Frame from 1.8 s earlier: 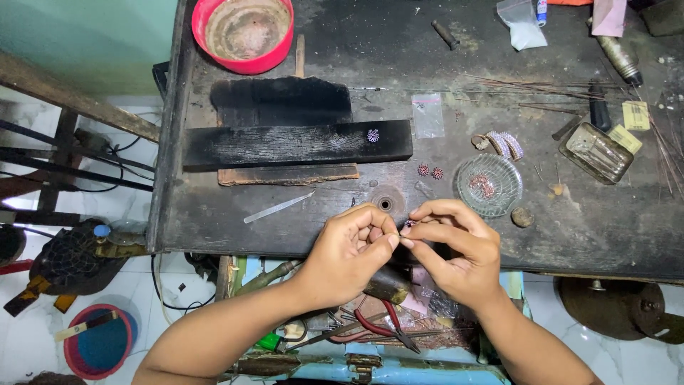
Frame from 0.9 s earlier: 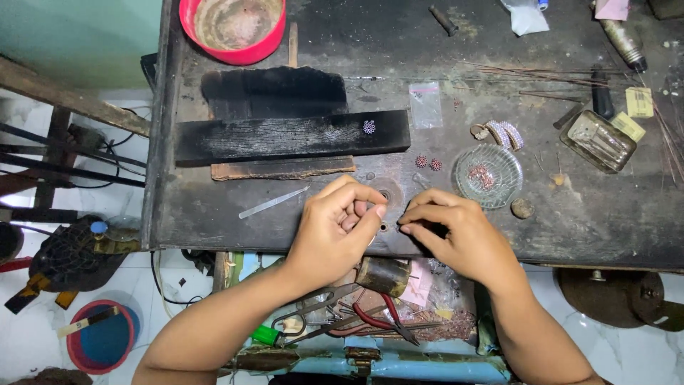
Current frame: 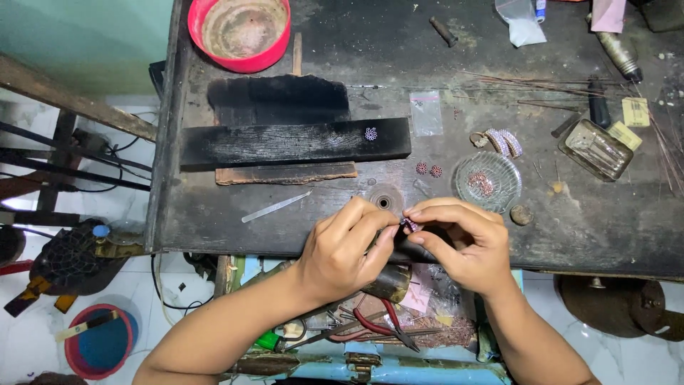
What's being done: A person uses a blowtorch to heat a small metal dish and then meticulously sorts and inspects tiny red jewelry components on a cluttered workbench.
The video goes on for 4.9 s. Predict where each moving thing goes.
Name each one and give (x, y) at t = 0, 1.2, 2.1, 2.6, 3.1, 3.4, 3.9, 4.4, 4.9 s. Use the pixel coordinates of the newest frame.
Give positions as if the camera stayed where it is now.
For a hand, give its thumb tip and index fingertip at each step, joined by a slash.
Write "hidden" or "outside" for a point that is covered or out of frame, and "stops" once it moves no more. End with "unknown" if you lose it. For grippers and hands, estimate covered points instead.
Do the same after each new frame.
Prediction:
red beaded jewelry cluster: (409, 225) (409, 220) (405, 227) (408, 224) (417, 208) (409, 222) (418, 216) (404, 225) (403, 231)
left hand: (391, 224)/(399, 221) (393, 235)/(393, 235) (397, 238)/(397, 242) (393, 234)/(393, 236) (385, 214)/(388, 210) (393, 226)/(398, 219) (392, 224)/(400, 225) (392, 237)/(394, 238) (393, 240)/(397, 241)
right hand: (407, 231)/(413, 221) (409, 231)/(409, 231) (406, 234)/(405, 239) (411, 231)/(410, 233) (418, 210)/(412, 201) (408, 230)/(413, 218) (422, 221)/(423, 215) (406, 231)/(404, 234) (408, 234)/(407, 238)

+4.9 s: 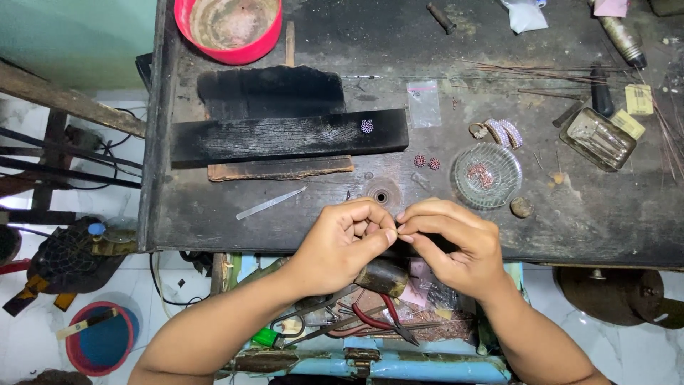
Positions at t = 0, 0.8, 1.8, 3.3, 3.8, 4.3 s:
red beaded jewelry cluster: (401, 226) (422, 208) (433, 208) (442, 218) (438, 213) (460, 171)
left hand: (391, 236)/(395, 237) (394, 234)/(394, 236) (403, 231)/(394, 233) (389, 225)/(393, 220) (384, 219)/(388, 218) (323, 169)/(328, 164)
right hand: (405, 229)/(404, 233) (426, 216)/(438, 198) (427, 220)/(464, 182) (430, 225)/(451, 217) (428, 220)/(455, 203) (448, 176)/(468, 160)

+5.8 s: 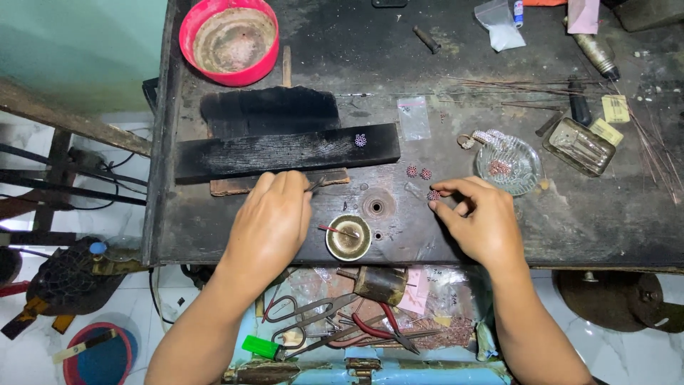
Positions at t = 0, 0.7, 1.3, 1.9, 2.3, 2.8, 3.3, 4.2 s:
metal tweezers: (313, 186) (327, 154) (329, 148) (331, 149) (335, 153) (336, 155) (230, 33) (225, 44)
red beaded jewelry cluster: (434, 196) (440, 188) (449, 180) stops
red beaded jewelry cluster: (411, 171) (411, 171) (411, 171) (412, 171) (413, 212) hidden hidden hidden
purple beaded jewelry cluster: (360, 140) (360, 140) (360, 140) (360, 140) (360, 140) (358, 144) (240, 32) (246, 47)
left hand: (307, 194)/(304, 192) (323, 161)/(326, 154) (321, 154)/(325, 147) (326, 155)/(330, 149) (330, 156)/(332, 150) (332, 155)/(336, 152) (210, 31)/(215, 27) (198, 42)/(206, 54)
right hand: (441, 207)/(435, 188) (445, 200)/(444, 180) (439, 187)/(444, 164) (416, 176)/(416, 166) (416, 219)/(414, 208) (414, 205)/(415, 191) (413, 217)/(414, 197) (416, 215)/(416, 199)

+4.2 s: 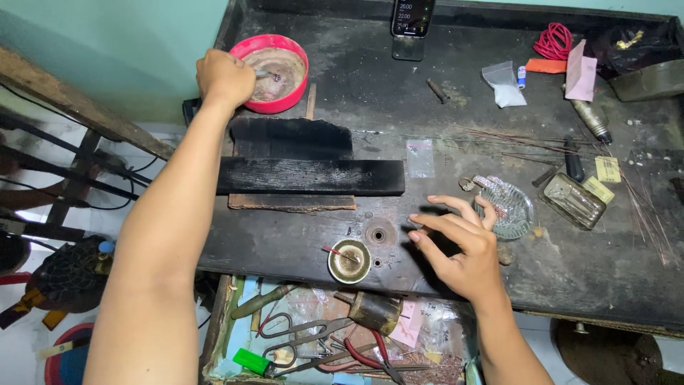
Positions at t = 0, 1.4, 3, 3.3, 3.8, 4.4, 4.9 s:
metal tweezers: (260, 74) hidden (297, 228) (292, 228) (286, 223) stops
red beaded jewelry cluster: (422, 203) (422, 203) (422, 203) (381, 249) (420, 248) (406, 252) (401, 257)
left hand: (236, 70)/(242, 81) (287, 112)/(293, 116) (288, 234)/(294, 230) (288, 239)/(291, 223) (398, 256)/(403, 246) (395, 253)/(398, 244) (390, 256)/(393, 251)
right hand: (411, 237)/(412, 222) (408, 234)/(416, 217) (455, 297)/(459, 290) (368, 258)/(379, 242) (414, 261)/(425, 246) (406, 264)/(415, 249) (399, 270)/(411, 256)

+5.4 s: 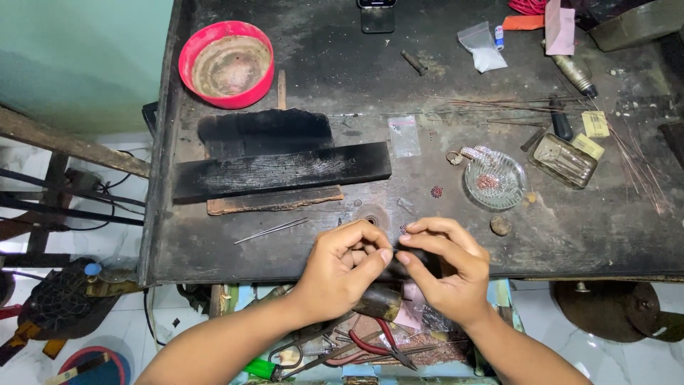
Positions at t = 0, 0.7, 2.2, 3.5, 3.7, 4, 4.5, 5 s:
red beaded jewelry cluster: (397, 250) (397, 249) (406, 229) (396, 243) (394, 246) (393, 252) (399, 246) (404, 240)
left hand: (383, 258)/(387, 254) (386, 261)/(388, 260) (383, 229)/(383, 228) (386, 258)/(384, 258) (386, 260)/(386, 260) (387, 260)/(387, 261) (385, 260)/(385, 262) (387, 248)/(379, 255)
right hand: (403, 257)/(404, 241) (399, 261)/(400, 254) (406, 233)/(413, 226) (396, 250)/(396, 246) (397, 252)/(395, 252) (398, 252)/(397, 254) (402, 247)/(402, 240) (403, 244)/(408, 238)

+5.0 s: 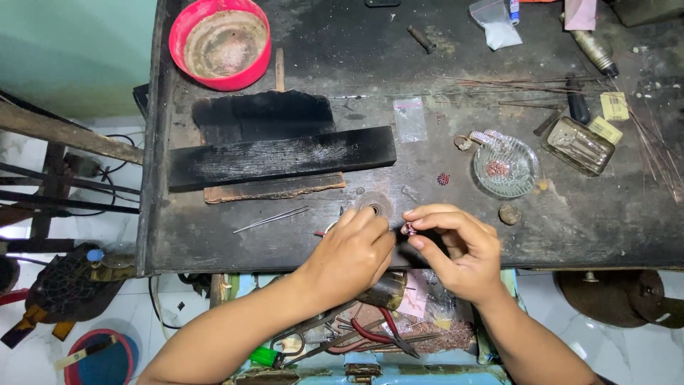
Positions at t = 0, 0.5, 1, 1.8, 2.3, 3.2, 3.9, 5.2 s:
red beaded jewelry cluster: (410, 229) (403, 235) (401, 238) (402, 237) (401, 238) (416, 214) (403, 231) (400, 235)
left hand: (392, 239)/(383, 245) (392, 231)/(395, 231) (392, 234)/(394, 238) (394, 249)/(397, 248) (397, 250)/(397, 252) (387, 227)/(385, 233) (392, 230)/(394, 230) (392, 248)/(395, 246)
right hand: (409, 235)/(415, 228) (403, 237)/(407, 231) (401, 242)/(406, 232) (405, 241)/(404, 241) (405, 243)/(403, 245) (413, 219)/(419, 211) (400, 235)/(406, 226) (405, 239)/(404, 241)

